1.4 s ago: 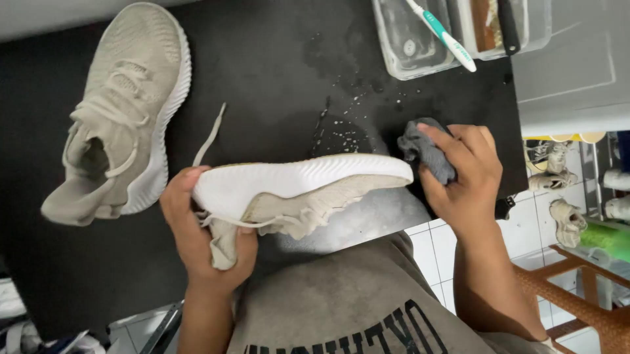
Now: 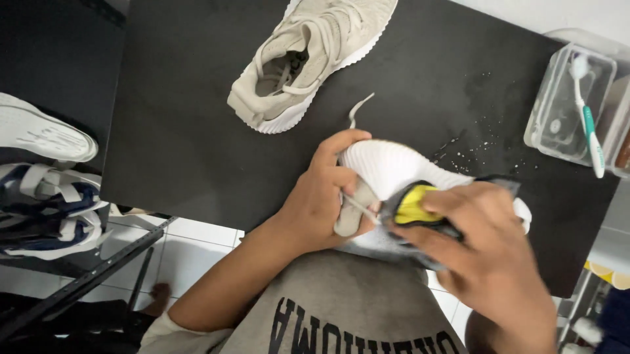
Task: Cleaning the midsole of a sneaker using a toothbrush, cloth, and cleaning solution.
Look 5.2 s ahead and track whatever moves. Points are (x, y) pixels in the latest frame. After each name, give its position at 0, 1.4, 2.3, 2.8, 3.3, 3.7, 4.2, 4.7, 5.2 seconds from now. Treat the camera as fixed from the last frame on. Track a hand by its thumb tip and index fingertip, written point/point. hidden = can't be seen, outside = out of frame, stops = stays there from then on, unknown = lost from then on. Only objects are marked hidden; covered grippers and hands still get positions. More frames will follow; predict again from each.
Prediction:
beige sneaker with white midsole: (404, 182) (415, 180) (431, 182) (432, 171) (414, 193) (454, 185) (432, 166) (428, 171) (432, 172)
gray cloth with yellow trim: (423, 218) (563, 211) (551, 213) (574, 212) outside stops
white and teal toothbrush: (587, 118) (587, 118) (587, 118) (587, 118) (587, 118) (587, 118) (582, 124) outside (629, 175)
left hand: (376, 214)/(345, 195) (372, 189)/(334, 179) (387, 189)/(353, 182) (394, 179)/(349, 162) (354, 192)/(363, 140) (460, 245)/(480, 162) (420, 178)/(427, 144) (417, 184)/(424, 149) (419, 183)/(426, 152)
right hand: (443, 236)/(413, 229) (565, 215)/(563, 190) (518, 218)/(532, 188) (556, 237)/(581, 213) (509, 247)/(539, 196) (509, 200)/(523, 174) (591, 149)/(604, 150) outside outside

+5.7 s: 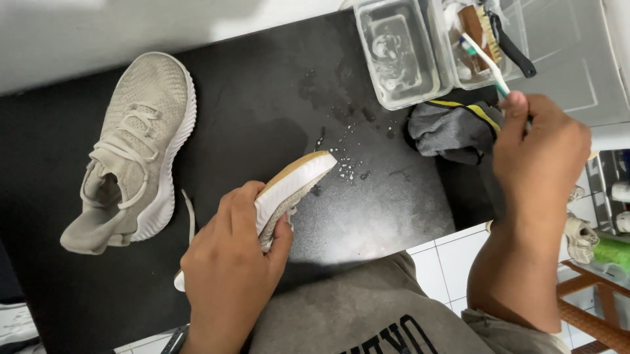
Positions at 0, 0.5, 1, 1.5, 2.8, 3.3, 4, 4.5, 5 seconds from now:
white and teal toothbrush: (497, 77) (499, 88) (469, 127) (338, 196) (354, 168) (353, 167) (354, 178) (353, 178) (355, 164)
left hand: (275, 212)/(258, 190) (276, 211)/(255, 176) (276, 214)/(259, 184) (298, 216)/(259, 186) (281, 204)/(261, 187) (281, 203)/(263, 185) stops
right hand: (517, 95)/(507, 105) (512, 123)/(513, 124) (466, 161)/(475, 146) (358, 205)/(339, 188) (368, 181)/(355, 188) (366, 180)/(354, 183) (364, 190)/(360, 197) (363, 192)/(363, 207) (366, 173)/(373, 192)

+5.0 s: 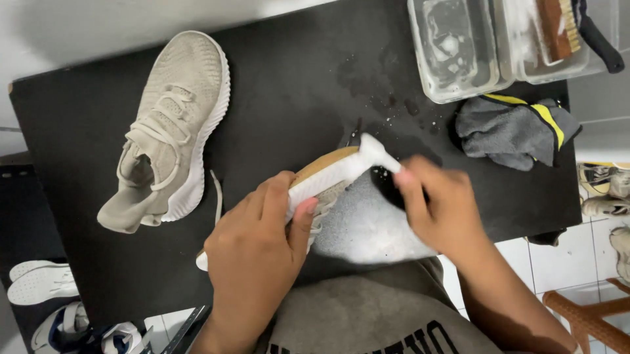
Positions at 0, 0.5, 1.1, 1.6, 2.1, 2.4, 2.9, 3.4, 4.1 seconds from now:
white and teal toothbrush: (391, 164) (359, 201) (384, 176) (387, 170) (386, 169) (376, 186) (388, 165) (387, 173) (383, 179)
right hand: (401, 173)/(406, 194) (364, 216)/(364, 232) (389, 194)/(394, 222) (391, 187)/(400, 214) (388, 183)/(404, 209) (381, 203)/(396, 223) (389, 180)/(403, 201) (387, 186)/(399, 211) (385, 195)/(396, 218)

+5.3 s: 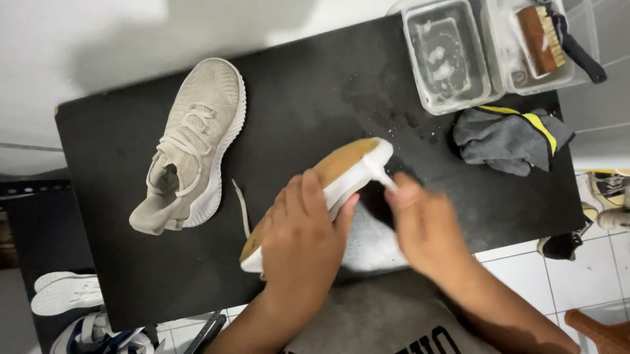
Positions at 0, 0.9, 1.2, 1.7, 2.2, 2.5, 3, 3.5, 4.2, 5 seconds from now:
white and teal toothbrush: (386, 181) (398, 159) (404, 151) (403, 154) (404, 160) (392, 176) (404, 173) (404, 168) stops
right hand: (402, 187)/(395, 215) (404, 172)/(400, 202) (409, 165)/(407, 196) (408, 170)/(415, 204) (410, 178)/(415, 210) (398, 189)/(419, 221) (413, 187)/(428, 221) (410, 180)/(420, 216) stops

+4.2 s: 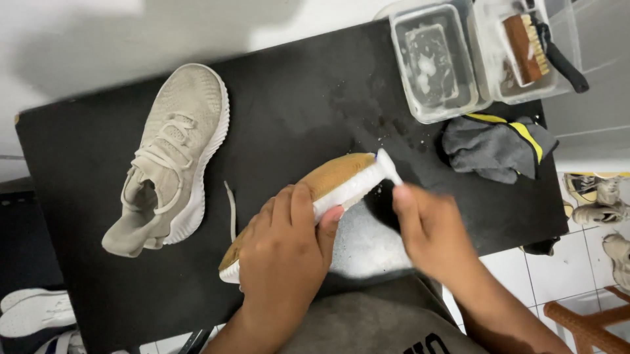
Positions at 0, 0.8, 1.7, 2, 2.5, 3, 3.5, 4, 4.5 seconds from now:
white and teal toothbrush: (394, 176) (395, 177) (380, 189) (391, 171) (394, 177) (391, 179) (393, 172) (390, 180) (394, 169)
right hand: (399, 192)/(411, 227) (400, 191)/(411, 226) (385, 201)/(404, 234) (396, 181)/(420, 215) (397, 191)/(416, 227) (395, 192)/(419, 226) (396, 189)/(418, 223) (394, 193)/(419, 226) (399, 184)/(405, 213)

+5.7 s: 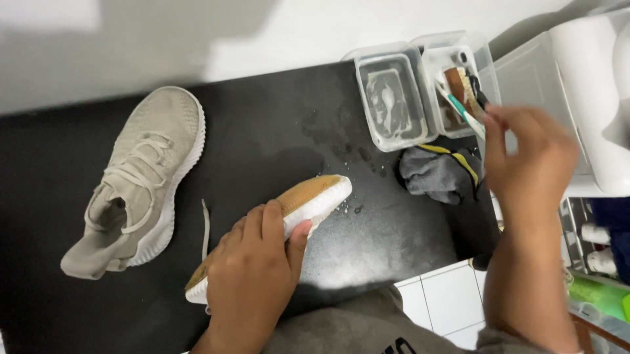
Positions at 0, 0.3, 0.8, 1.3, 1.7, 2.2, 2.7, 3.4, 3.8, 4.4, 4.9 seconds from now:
beige sneaker with white midsole: (290, 216) (289, 217) (287, 214) (285, 215) (284, 213) (288, 218) (283, 217) (286, 244) (285, 242) (291, 227) (290, 222)
gray cloth with yellow trim: (440, 173) (425, 172) (346, 207) (373, 178) (340, 182) (359, 181) (346, 199) (378, 199) (366, 195) (377, 206) (374, 201)
left hand: (307, 224)/(276, 213) (306, 223)/(275, 211) (307, 224)/(274, 213) (309, 223)/(274, 213) (310, 221)/(274, 216) (311, 223)/(274, 213) (310, 228)/(278, 211) (277, 291)/(231, 230) (269, 277)/(239, 232) (264, 272)/(222, 217) (256, 281)/(228, 223)
right hand: (493, 113)/(488, 112) (406, 195)/(435, 150) (346, 229)/(358, 203) (379, 160)/(381, 157) (340, 169)/(323, 160) (355, 175)/(363, 176) (333, 218)/(337, 176) (373, 204)/(380, 181) (379, 203)/(380, 200) (389, 177)/(381, 184) (393, 176)/(384, 189)

